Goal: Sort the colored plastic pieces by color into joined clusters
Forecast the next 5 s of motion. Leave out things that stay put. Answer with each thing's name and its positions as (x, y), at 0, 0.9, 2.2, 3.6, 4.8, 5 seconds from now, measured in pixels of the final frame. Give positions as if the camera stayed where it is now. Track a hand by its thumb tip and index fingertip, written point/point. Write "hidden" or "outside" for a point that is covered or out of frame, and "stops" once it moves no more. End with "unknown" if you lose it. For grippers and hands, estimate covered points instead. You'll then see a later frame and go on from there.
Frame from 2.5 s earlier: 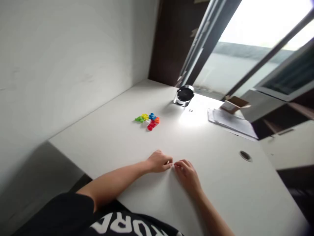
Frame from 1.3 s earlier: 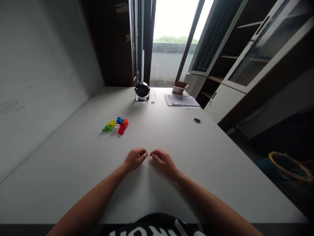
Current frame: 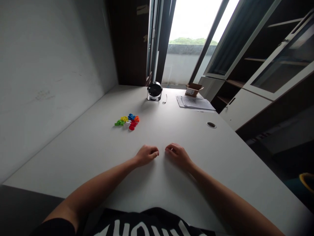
left hand: (157, 153)/(158, 156) (149, 136)/(150, 136) (153, 142)/(154, 131) (152, 143)/(152, 131) (151, 140)/(152, 132) (136, 122)/(137, 119)
right hand: (168, 149)/(166, 151) (158, 138)/(157, 136) (156, 141)/(157, 131) (155, 142)/(157, 131) (156, 142)/(158, 132) (160, 138)/(159, 136)

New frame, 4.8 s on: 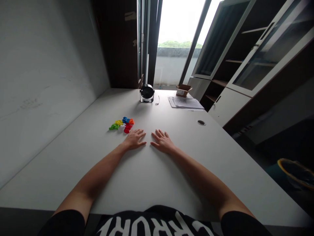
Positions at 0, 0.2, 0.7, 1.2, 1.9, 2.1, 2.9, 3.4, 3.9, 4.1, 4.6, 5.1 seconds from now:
pile of colored plastic pieces: (123, 125) (123, 125) (127, 124) (140, 128) (144, 127) (146, 127) (142, 128) (142, 127) (142, 127) (141, 127) (138, 127) (138, 128)
blue plastic piece: hidden hidden hidden hidden hidden hidden (145, 120) (146, 119) (146, 120) (145, 120) (154, 118) (158, 122)
left hand: (146, 142)/(147, 134) (130, 125)/(131, 123) (127, 117)/(128, 116) (141, 124)/(142, 122) (146, 130)/(145, 122) (148, 129)/(146, 122) (146, 129)/(148, 125) (144, 129)/(146, 125) (145, 129)/(147, 127) (145, 129)/(146, 127) (151, 134)/(153, 129) (149, 134)/(152, 130)
right hand: (151, 144)/(152, 134) (155, 139)/(153, 138) (156, 136)/(155, 139) (156, 136)/(155, 137) (150, 130)/(148, 126) (152, 128)/(151, 127) (150, 121)/(148, 120) (149, 120)/(148, 120) (146, 117)/(146, 116) (144, 120)/(145, 118) (153, 117)/(155, 118) (163, 123)/(163, 122)

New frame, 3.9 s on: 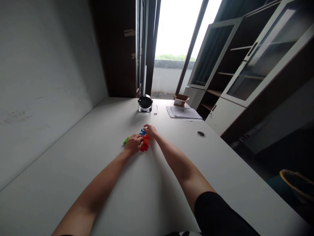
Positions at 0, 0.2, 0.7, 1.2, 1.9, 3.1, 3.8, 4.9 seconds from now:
pile of colored plastic pieces: (139, 140) (138, 140) (135, 141) (135, 141) (133, 138) (130, 139) stops
blue plastic piece: (143, 130) (142, 131) (152, 129) (156, 134) (158, 134) (158, 136) (152, 139) (152, 142)
left hand: (143, 142)/(144, 140) (142, 141)/(144, 140) (149, 148)/(152, 142) (147, 147)/(150, 143) (147, 143)/(149, 138) (150, 145)/(150, 141) (150, 140)/(152, 140) (152, 145)/(153, 141)
right hand: (144, 128)/(144, 127) (142, 131)/(142, 129) (151, 128)/(153, 129) (162, 134)/(162, 133) (159, 135)/(158, 134) (161, 136)/(160, 137) (156, 142)/(155, 143) (155, 142)/(155, 142)

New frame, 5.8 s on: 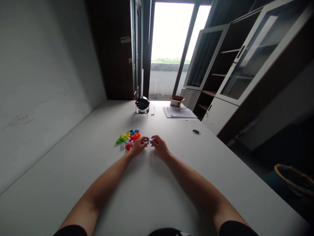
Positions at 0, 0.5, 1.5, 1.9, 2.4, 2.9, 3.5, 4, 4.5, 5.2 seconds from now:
blue plastic piece: (148, 140) (148, 140) (149, 141) (149, 141) (150, 141) (152, 137) (158, 136) (156, 136) stops
left hand: (149, 143)/(149, 139) (147, 141)/(149, 138) (148, 141)/(149, 139) (148, 142)/(149, 139) (148, 142)/(149, 139) (146, 140)/(148, 137) (148, 144)/(150, 142) (140, 140)/(141, 138) (140, 142)/(142, 139) (144, 143)/(145, 141)
right hand: (151, 142)/(152, 139) (151, 142)/(152, 142) (151, 142)/(152, 141) (151, 143)/(151, 142) (151, 143)/(150, 141) (155, 139)/(154, 138) (159, 139)/(158, 136) (157, 141)/(156, 137) (159, 140)/(157, 137) (156, 142)/(155, 138)

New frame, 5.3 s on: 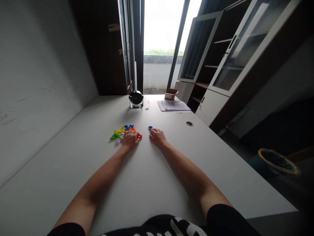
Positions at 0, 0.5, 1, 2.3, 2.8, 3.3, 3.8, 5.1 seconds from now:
red plastic piece: (140, 137) (143, 135) (144, 136) (144, 134) (144, 135) (145, 135) (159, 127) (159, 130)
right hand: (151, 136)/(150, 131) (146, 135)/(145, 135) (145, 137)/(146, 136) (148, 133)/(147, 133) (145, 136)/(146, 136) (146, 136)/(147, 135) (160, 127)/(160, 127) (159, 129)/(158, 129)

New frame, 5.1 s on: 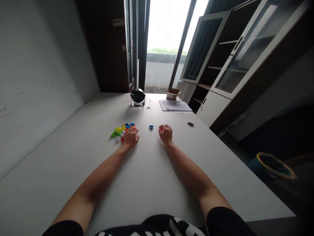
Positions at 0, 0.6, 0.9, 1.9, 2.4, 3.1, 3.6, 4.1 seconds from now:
right hand: (160, 129)/(159, 129) (155, 132)/(153, 133) (154, 133)/(152, 134) (146, 135)/(146, 135) (145, 136)/(145, 134) (146, 135)/(145, 135) (146, 136)/(147, 134) (147, 134)/(147, 133)

